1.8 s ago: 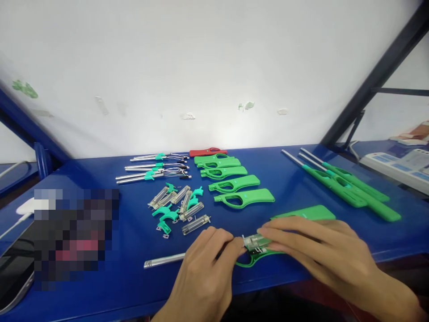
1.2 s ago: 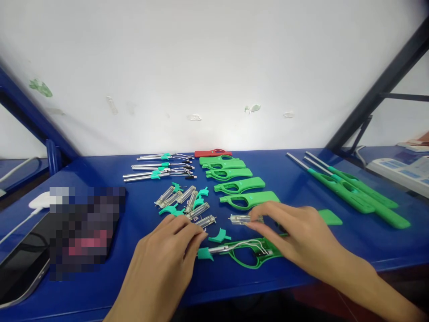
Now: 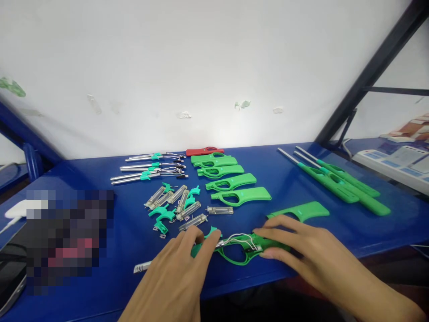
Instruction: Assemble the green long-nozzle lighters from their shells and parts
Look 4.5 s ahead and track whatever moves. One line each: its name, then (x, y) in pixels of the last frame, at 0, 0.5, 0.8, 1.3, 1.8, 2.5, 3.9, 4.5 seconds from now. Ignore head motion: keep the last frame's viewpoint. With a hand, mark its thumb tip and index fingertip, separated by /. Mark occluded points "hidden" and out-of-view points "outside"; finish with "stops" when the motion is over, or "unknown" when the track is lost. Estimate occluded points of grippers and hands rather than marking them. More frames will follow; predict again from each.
metal nozzle with teal collar and wires: (196, 251) (192, 259) (173, 253) (146, 172) (148, 176) (147, 181) stops
green lower shell half: (253, 246) (259, 251) (258, 244) (256, 244) (255, 243) (257, 234) (252, 236) (261, 239)
green upper shell half: (300, 212) (300, 212) (300, 212) (300, 212) (300, 212) (300, 212) (265, 238) (272, 236)
left hand: (181, 272)/(217, 234) (215, 252)/(222, 256) (191, 236)/(198, 252) (169, 176)/(164, 172) (168, 184)/(166, 177) (200, 207)/(207, 206) (218, 245)/(226, 226) (213, 245)/(235, 221)
right hand: (264, 250)/(254, 238) (266, 251)/(251, 236) (271, 249)/(255, 233) (271, 247)/(257, 233) (270, 246)/(256, 233) (285, 226)/(270, 212) (279, 250)/(268, 224) (297, 246)/(281, 233)

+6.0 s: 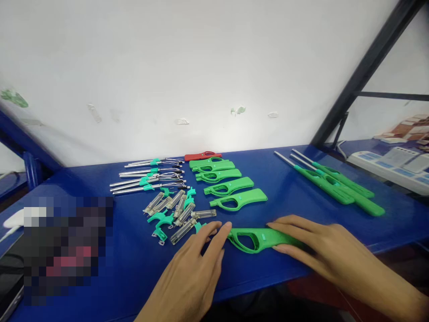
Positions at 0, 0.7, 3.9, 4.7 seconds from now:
green lower shell half: (261, 243) (254, 218) stops
green upper shell half: (264, 238) (255, 214) stops
green lighter body (lower shell): (328, 187) (333, 187) hidden (240, 265)
metal nozzle with teal collar and wires: (298, 169) (298, 169) hidden (175, 285)
right hand: (278, 246)/(266, 229) (311, 182)/(311, 183) (359, 221)/(343, 271) (321, 231)/(298, 238)

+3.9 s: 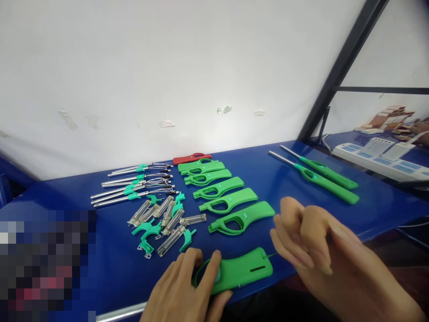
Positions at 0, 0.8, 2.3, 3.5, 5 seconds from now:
small red-handled screwdriver: (288, 249) (284, 244) (283, 230) (283, 232) (285, 236)
right hand: (339, 224)/(328, 275) (305, 233)/(283, 243) (293, 226)/(287, 226) (287, 236)/(273, 220) (281, 243)/(290, 238)

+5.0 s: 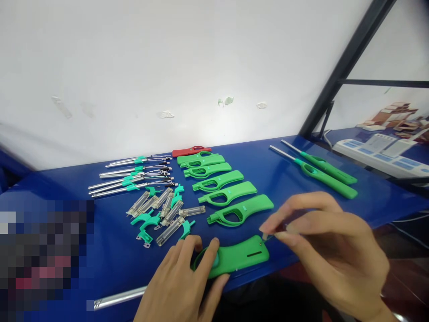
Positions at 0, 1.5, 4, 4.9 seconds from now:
green lighter body (lower shell): (229, 259) (232, 260) (258, 260) (252, 258)
green upper shell half: (231, 256) (232, 259) (256, 255) (250, 252)
metal nozzle with teal collar and wires: (161, 286) (169, 284) (202, 269) (198, 268)
teal trigger: hidden (218, 258) (248, 261) (245, 257)
left hand: (218, 272)/(217, 241) (226, 275)/(219, 243) (201, 281)/(207, 269) (196, 267)/(209, 263)
right hand: (280, 234)/(291, 229) (184, 200)/(186, 205) (283, 258)/(254, 240) (239, 270)/(233, 243)

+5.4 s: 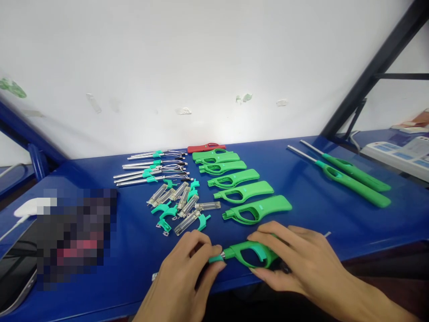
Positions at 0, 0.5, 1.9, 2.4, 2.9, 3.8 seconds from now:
green lighter body (lower shell): (269, 256) (269, 250) (268, 250) (272, 248) (267, 244) (264, 242)
green upper shell half: (269, 250) (317, 211) (325, 200) stops
clear fuel tank: hidden (283, 239) (282, 240) (286, 240) (278, 245) (259, 258)
teal trigger: (261, 255) (258, 253) (253, 251) (236, 241) (221, 233) (221, 233)
left hand: (213, 256)/(224, 253) (213, 258)/(226, 253) (227, 251)/(240, 243) (231, 250)/(241, 229) (239, 249)/(251, 239) (224, 258)/(240, 264)
right hand: (255, 261)/(251, 240) (302, 218)/(290, 199) (296, 243)/(281, 235) (298, 246)/(287, 235) unknown

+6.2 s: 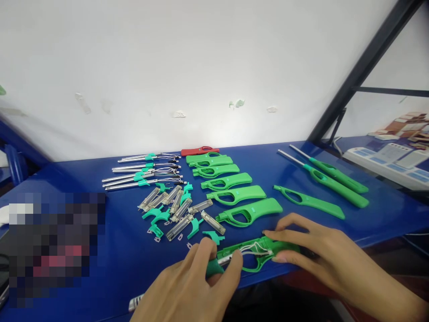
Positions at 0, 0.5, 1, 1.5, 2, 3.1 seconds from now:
metal nozzle with teal collar and wires: hidden hidden hidden (103, 200) (140, 168) (146, 169)

